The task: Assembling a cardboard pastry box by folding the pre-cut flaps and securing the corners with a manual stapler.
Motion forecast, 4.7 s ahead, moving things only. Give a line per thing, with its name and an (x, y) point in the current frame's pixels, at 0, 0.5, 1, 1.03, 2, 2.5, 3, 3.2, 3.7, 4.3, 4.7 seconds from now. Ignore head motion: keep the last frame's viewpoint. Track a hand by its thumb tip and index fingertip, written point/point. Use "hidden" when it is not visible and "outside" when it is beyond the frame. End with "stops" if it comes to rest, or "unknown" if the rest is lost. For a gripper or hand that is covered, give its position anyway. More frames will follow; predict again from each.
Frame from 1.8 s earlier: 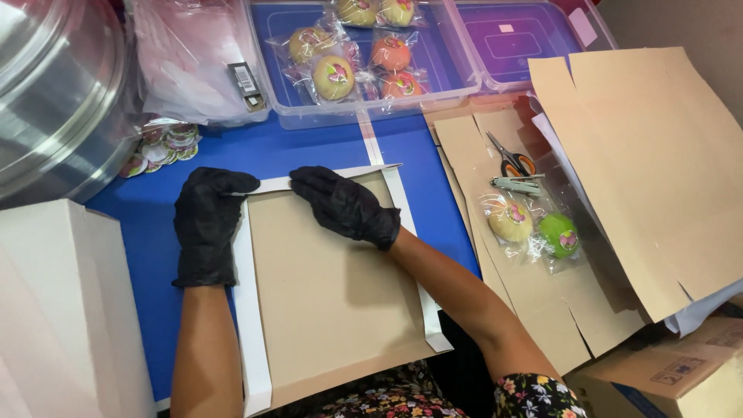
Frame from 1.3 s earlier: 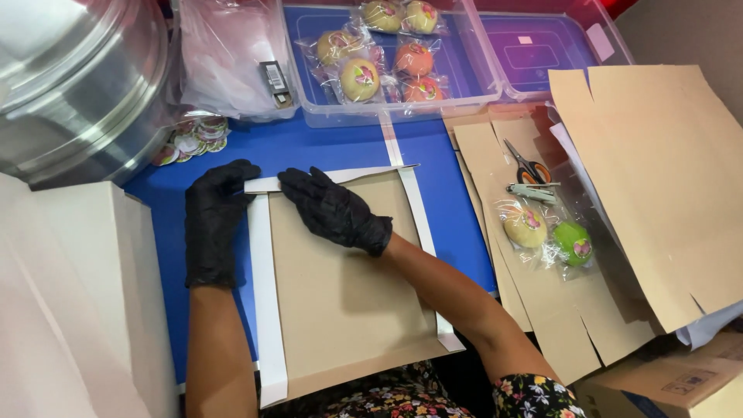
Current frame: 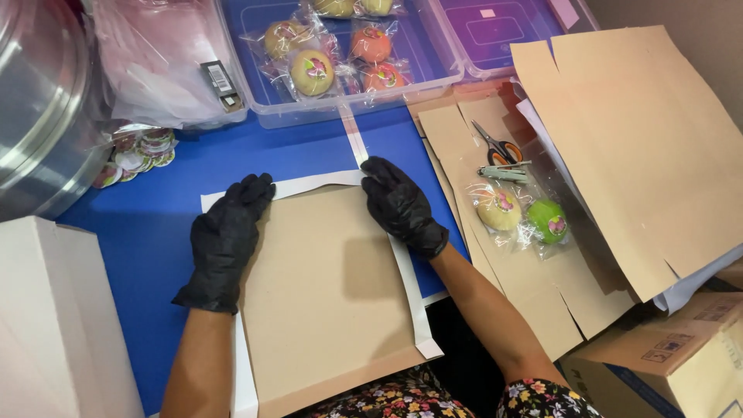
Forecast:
white and brown cardboard box: (325, 290) (320, 295) (318, 290) (318, 290) (320, 285) (331, 278) (343, 279) (343, 282) (349, 273) (345, 284) (338, 282)
left hand: (219, 208)/(241, 177) (288, 224)/(309, 186) (264, 200)/(281, 181) (266, 199)/(282, 181) (265, 221)/(275, 188) (283, 208)/(268, 185) (230, 241)/(223, 237) (239, 222)/(229, 187) (297, 223)/(282, 184) (297, 227)/(304, 190) (301, 234)/(313, 191)
right hand: (366, 193)/(362, 180) (348, 195)/(332, 180) (332, 200)/(323, 176) (333, 200)/(323, 177) (379, 184)/(371, 163) (355, 176)/(345, 155) (233, 207)/(227, 184) (241, 190)/(233, 169) (421, 158)/(427, 148) (393, 177)/(394, 163) (371, 205)/(376, 169)

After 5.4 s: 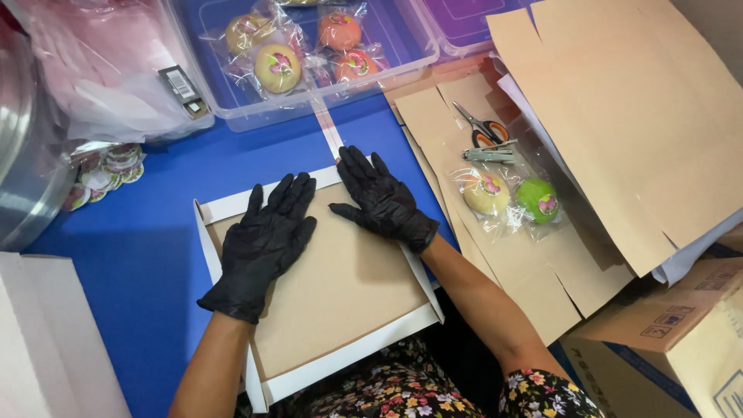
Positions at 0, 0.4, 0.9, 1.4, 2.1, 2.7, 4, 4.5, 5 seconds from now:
white and brown cardboard box: (322, 279) (320, 278) (320, 278) (313, 258) (311, 241) (315, 239) (311, 241) (318, 232) (312, 216)
left hand: (311, 226)/(317, 187) (317, 227)/(318, 187) (219, 195)/(189, 157) (264, 187)/(239, 159) (276, 183)/(245, 150) (273, 179)/(258, 144) (197, 185)/(184, 164) (190, 186)/(180, 160) (245, 180)/(217, 150)
right hand: (333, 212)/(332, 163) (324, 224)/(322, 171) (350, 178)/(356, 137) (317, 175)/(324, 132) (315, 179)/(316, 138) (311, 188)/(307, 142) (309, 192)/(301, 150) (364, 143)/(365, 119) (333, 137)/(334, 110)

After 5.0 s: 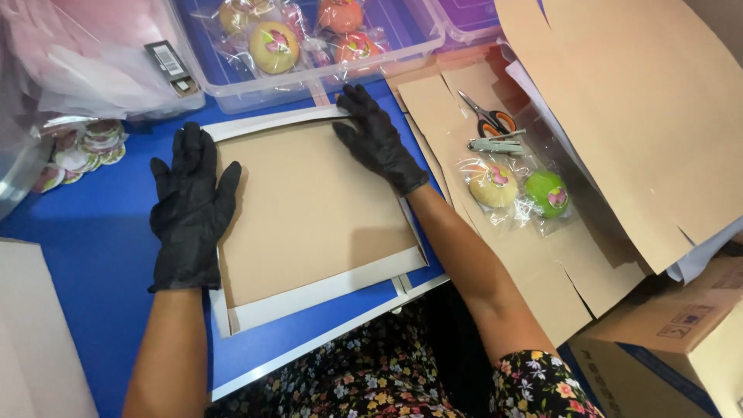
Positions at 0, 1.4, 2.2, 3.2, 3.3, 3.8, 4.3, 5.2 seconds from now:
white and brown cardboard box: (310, 209) (300, 202) (304, 211) (302, 215) (301, 211) (301, 219) (302, 219) (323, 258)
small metal stapler: (496, 145) (496, 145) (496, 145) (496, 145) (496, 145) (496, 145) (490, 144) (258, 177)
left hand: (239, 168)/(210, 135) (169, 162)/(150, 122) (264, 185)/(207, 140) (274, 194)/(217, 144) (274, 193)/(218, 144) (198, 177)/(164, 138) (193, 186)/(165, 143) (198, 196)/(183, 159)
right hand: (334, 126)/(335, 97) (202, 226)/(198, 181) (282, 138)/(270, 123) (300, 157)/(305, 112) (300, 155)/(305, 111) (349, 135)/(343, 101) (497, 135)/(482, 130) (256, 190)/(250, 158)

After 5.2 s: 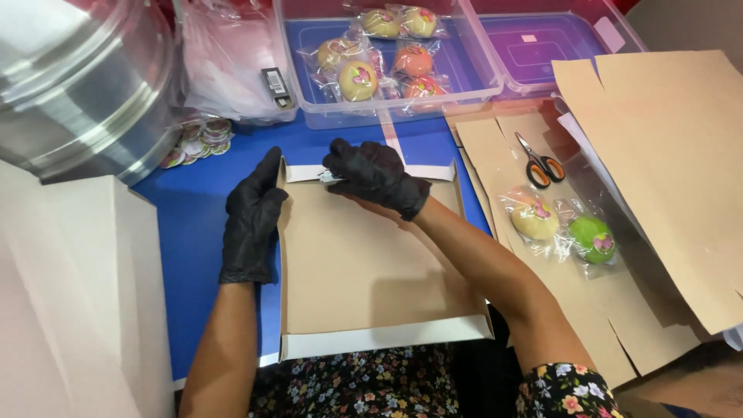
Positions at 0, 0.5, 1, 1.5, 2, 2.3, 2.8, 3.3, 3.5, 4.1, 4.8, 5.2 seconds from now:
white and brown cardboard box: (374, 255) (368, 263) (370, 283) (376, 284) (372, 273) (378, 270) (385, 269) (378, 255) (382, 258) stops
small metal stapler: (333, 176) (344, 154) (353, 155) (339, 166) (299, 173) (300, 174) (316, 205) (334, 148) (346, 165) (333, 169) (313, 165) (305, 159)
left hand: (284, 183)/(277, 153) (300, 188)/(300, 156) (307, 190)/(305, 154) (296, 170)/(306, 155) (289, 157)/(290, 167) (298, 163)/(294, 169) (296, 164)/(290, 171) (285, 160)/(282, 161) (284, 165)/(279, 162) (277, 159)/(273, 160) (276, 160)/(275, 161) (280, 161)/(279, 161)
right hand: (327, 188)/(328, 161) (344, 169)/(334, 150) (341, 177)/(337, 156) (333, 180)/(330, 170) (289, 190)/(292, 167) (290, 186)/(295, 165) (315, 207)/(313, 201) (312, 154)/(310, 160) (330, 164)/(329, 168) (304, 191)/(309, 164) (292, 183)/(300, 170) (280, 178)/(296, 175)

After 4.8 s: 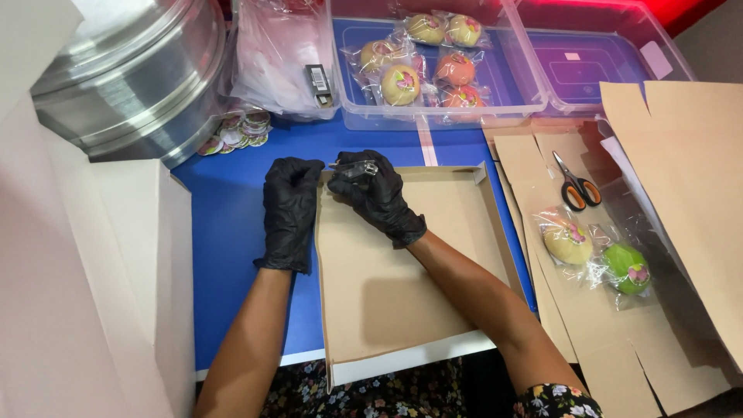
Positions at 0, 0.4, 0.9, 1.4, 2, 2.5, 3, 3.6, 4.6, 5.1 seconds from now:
white and brown cardboard box: (416, 265) (415, 265) (412, 264) (412, 262) (410, 264) (413, 267) (412, 266) (410, 265) (403, 230) (408, 225)
small metal stapler: (354, 170) (346, 162) (345, 156) (342, 156) (338, 159) (340, 161) (342, 159) (343, 155) (336, 287) (332, 318)
left hand: (315, 160)/(314, 161) (318, 161)/(317, 161) (317, 169)/(318, 162) (331, 189)/(331, 150) (336, 181)/(336, 157) (336, 179)/(336, 160) (338, 180)/(336, 160) (336, 183)/(332, 152) (312, 140)/(320, 127) (303, 137)/(313, 124)
right hand: (331, 186)/(341, 173) (320, 179)/(335, 178) (320, 173)/(333, 174) (321, 169)/(331, 166) (319, 172)/(332, 158) (319, 176)/(337, 154) (323, 180)/(331, 155) (328, 175)/(332, 158) (334, 312)/(333, 292) (335, 327)/(329, 312)

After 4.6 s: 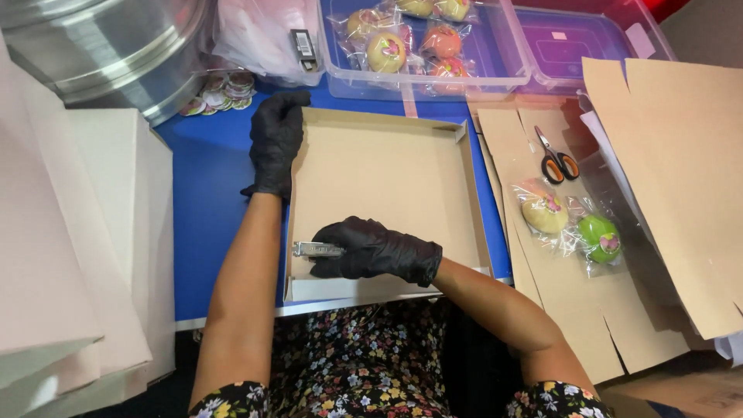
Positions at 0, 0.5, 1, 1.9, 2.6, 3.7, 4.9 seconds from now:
white and brown cardboard box: (385, 200) (390, 191) (400, 184) (406, 178) (410, 177) (409, 179) (411, 189)
small metal stapler: (317, 250) (312, 279) (321, 247) (331, 248) (352, 265) (352, 285) (353, 288)
left hand: (296, 105)/(304, 93) (287, 102)/(297, 89) (299, 264)/(303, 238) (315, 265)/(314, 253) (332, 271)/(338, 257) (316, 230)/(318, 203) (345, 291)/(343, 278)
right hand: (315, 274)/(315, 255) (316, 288)/(309, 273) (328, 265)/(317, 248) (329, 264)/(319, 244) (349, 263)/(356, 258) (347, 278)/(360, 275) (348, 293)/(355, 277)

